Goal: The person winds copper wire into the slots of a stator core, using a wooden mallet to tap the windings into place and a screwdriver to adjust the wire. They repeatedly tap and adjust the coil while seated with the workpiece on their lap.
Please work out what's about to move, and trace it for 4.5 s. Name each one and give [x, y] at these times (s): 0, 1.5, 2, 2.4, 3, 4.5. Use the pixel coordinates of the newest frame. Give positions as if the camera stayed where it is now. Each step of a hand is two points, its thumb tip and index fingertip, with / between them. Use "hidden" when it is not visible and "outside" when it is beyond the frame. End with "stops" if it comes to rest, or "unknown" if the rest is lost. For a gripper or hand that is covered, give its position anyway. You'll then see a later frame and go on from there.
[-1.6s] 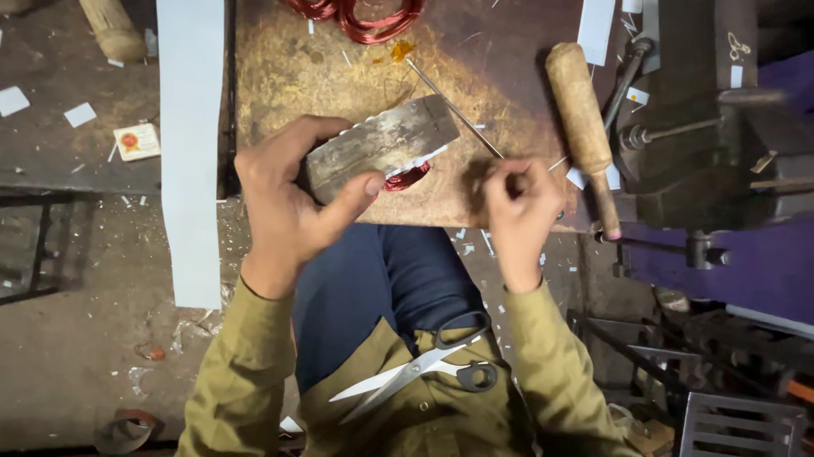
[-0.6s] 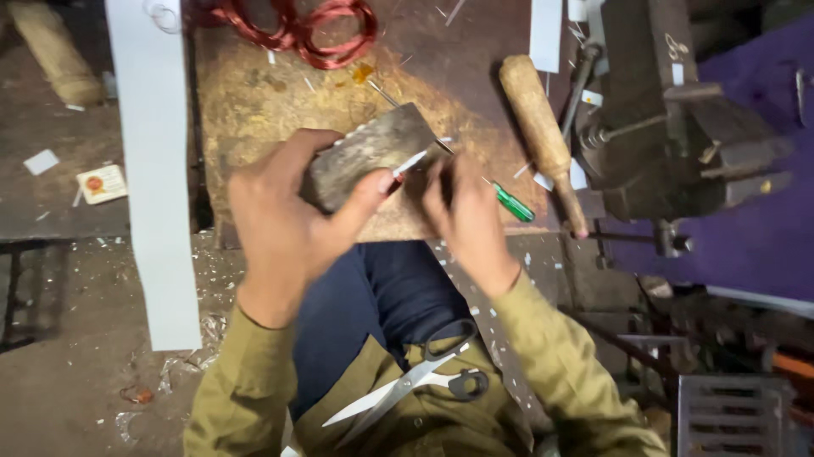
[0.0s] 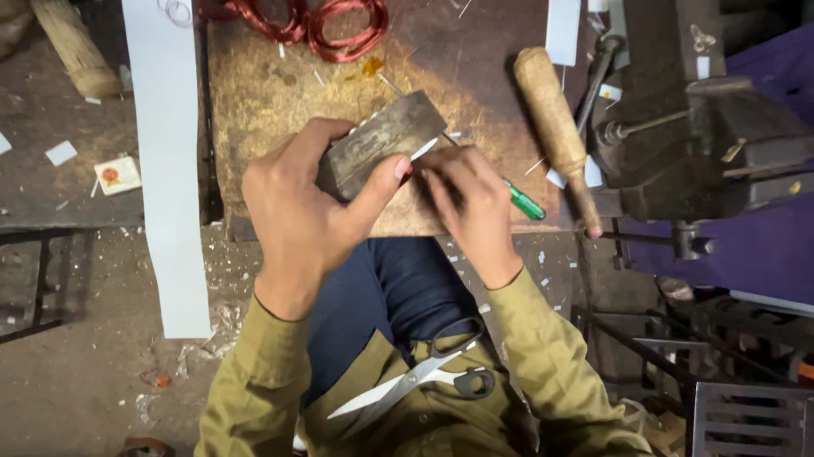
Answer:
steel stator core with copper windings: [384, 143] [384, 140] [378, 158] [378, 144] [383, 141] [376, 168]
left hand: [402, 159]/[350, 132] [411, 154]/[350, 132] [405, 169]/[347, 145] [400, 151]/[352, 134] [404, 135]/[360, 121] [296, 175]/[308, 181]
right hand: [429, 176]/[431, 163] [432, 216]/[443, 194] [405, 182]/[411, 157] [410, 169]/[408, 159] [412, 187]/[423, 181] [493, 254]/[513, 251]

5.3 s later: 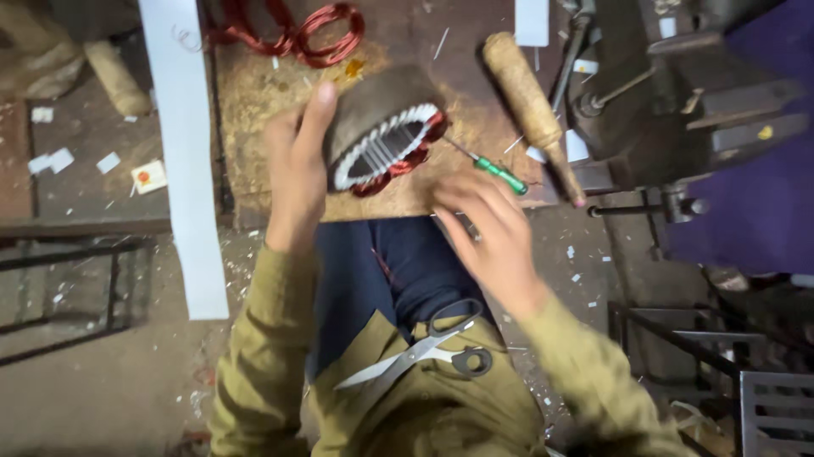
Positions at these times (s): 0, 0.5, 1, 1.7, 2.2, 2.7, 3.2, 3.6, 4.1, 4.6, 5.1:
steel stator core with copper windings: [384, 131] [360, 105] [350, 98] [339, 115] [344, 125] [378, 151] [385, 142] [382, 149] [382, 148] [376, 148] [366, 159]
wooden mallet with narrow handle: [528, 109] [528, 109] [528, 109] [528, 109] [528, 109] [528, 109] [528, 109] [528, 109] [523, 107] [451, 249] [522, 264]
left hand: [319, 98]/[339, 128] [289, 38]/[318, 41] [273, 35]/[300, 32] [255, 81]/[293, 87] [256, 116]/[282, 120] [314, 168]/[323, 193] [338, 182]/[338, 152] [331, 199]/[338, 167] [356, 160]/[353, 169] [352, 186]/[340, 135] [335, 214]/[318, 150]
right hand: [438, 217]/[442, 196] [377, 187]/[366, 157] [365, 182]/[358, 157] [362, 189]/[361, 177] [362, 279]/[368, 261] [545, 221]/[560, 212] [392, 216]/[390, 191] [393, 216]/[391, 197] [540, 173]/[564, 162] [484, 293]/[495, 282] [504, 311]/[506, 304]

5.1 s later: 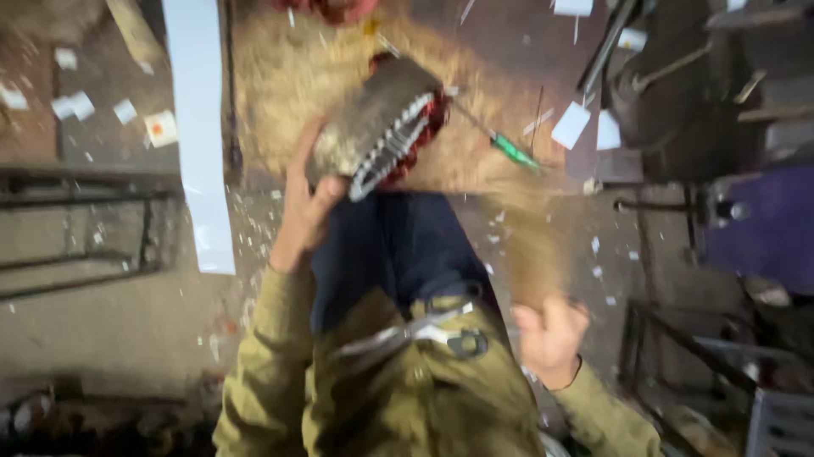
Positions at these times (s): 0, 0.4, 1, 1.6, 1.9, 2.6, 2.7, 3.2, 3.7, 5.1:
steel stator core with copper windings: [379, 127] [375, 133] [380, 133] [393, 108] [394, 105] [380, 130] [376, 122] [362, 131] [364, 149] [384, 127]
wooden mallet with narrow handle: [534, 254] [681, 371] [641, 251] [467, 209] [455, 216] [557, 220] [482, 219] [453, 187] [605, 240] [580, 110]
left hand: [339, 183]/[332, 114] [333, 199]/[329, 123] [337, 200]/[323, 132] [374, 150]/[339, 108] [378, 143]/[339, 105] [372, 202]/[335, 120] [380, 199]/[335, 111] [367, 216]/[350, 149] [375, 242]/[355, 173] [396, 173]/[331, 116]
right hand: [509, 300]/[513, 293] [512, 301]/[512, 297] [533, 299]/[524, 293] [501, 272]/[512, 279] [485, 271]/[481, 277] [473, 290]/[459, 298] [446, 287]/[440, 290] [458, 261]/[441, 278] [469, 271]/[451, 282] [549, 198]/[554, 209]

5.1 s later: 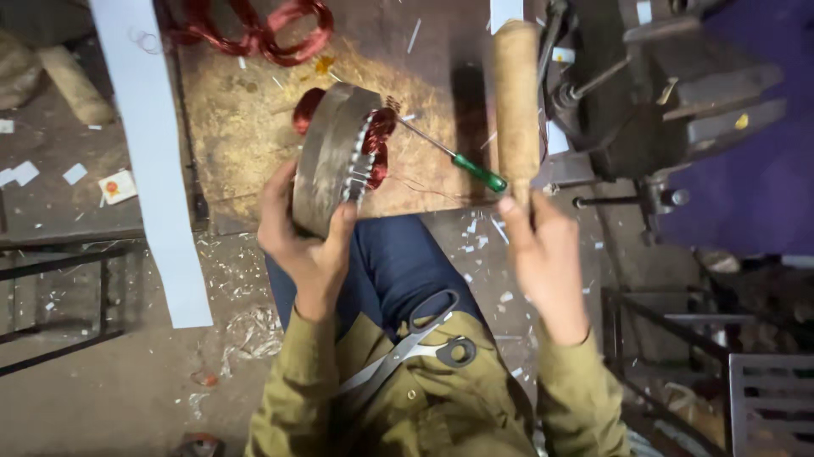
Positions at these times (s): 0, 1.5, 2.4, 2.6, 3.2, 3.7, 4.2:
steel stator core with copper windings: [341, 157] [291, 145] [298, 144] [307, 144] stops
wooden mallet with narrow handle: [518, 121] [478, 82] stops
left hand: [359, 199]/[288, 153] [365, 197]/[331, 193] [355, 199]/[330, 196] [365, 202]/[344, 197] [369, 197]/[353, 184] [343, 220]/[318, 204] [421, 266]/[409, 245]
right hand: [504, 202]/[510, 212] [384, 178]/[356, 169] [383, 196]/[362, 170] [395, 196]/[380, 174] [388, 204]/[368, 173] [400, 212]/[414, 154] [606, 356]/[554, 320]

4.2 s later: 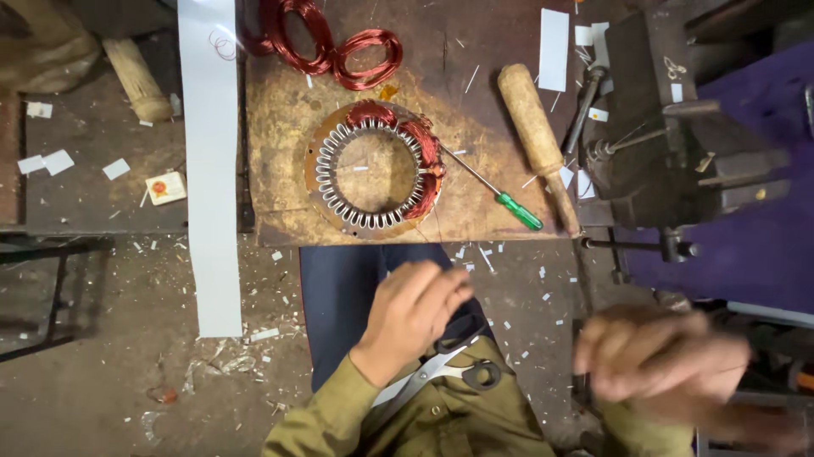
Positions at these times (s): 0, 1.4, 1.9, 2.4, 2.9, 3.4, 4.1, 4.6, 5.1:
left hand: [469, 294]/[463, 274] [416, 344]/[414, 306] [419, 336]/[419, 300] [418, 326]/[417, 294] [415, 319]/[412, 291] stops
right hand: [680, 390]/[635, 355] [447, 179]/[452, 160] [437, 171]/[452, 162] [444, 151]/[457, 138] [445, 135]/[448, 134] [439, 91]/[433, 80] [432, 120]/[428, 97] [432, 110]/[419, 95] [415, 108]/[403, 94]

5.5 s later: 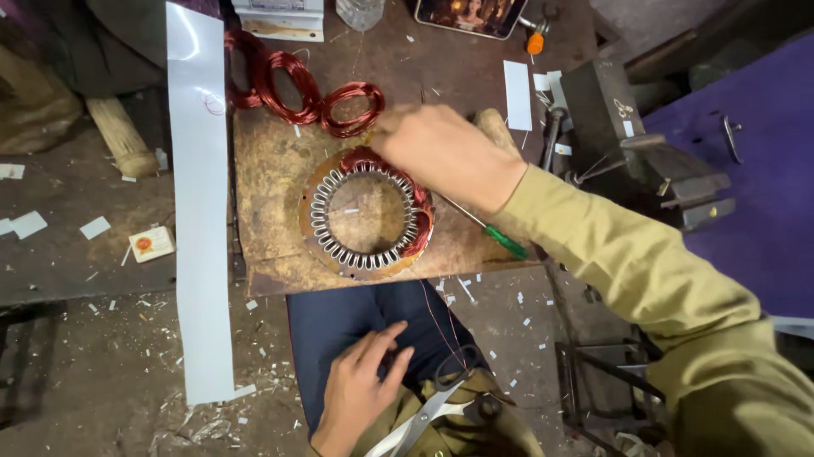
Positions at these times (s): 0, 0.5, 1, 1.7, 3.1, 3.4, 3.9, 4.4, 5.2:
left hand: [408, 350]/[402, 324] [408, 350]/[402, 325] [423, 316]/[418, 285] [417, 240]/[419, 215] [428, 238]/[436, 229] [424, 237]/[434, 229] [472, 274]/[425, 227] [431, 244]/[405, 229] [411, 288]/[412, 272]
right hand: [401, 158]/[391, 149] [397, 158]/[391, 147] [431, 251]/[435, 251] [439, 227]/[437, 223] [433, 224]/[432, 229] [434, 220]/[431, 231] [433, 223]/[432, 216] [425, 212]/[430, 204] [431, 296]/[429, 295]

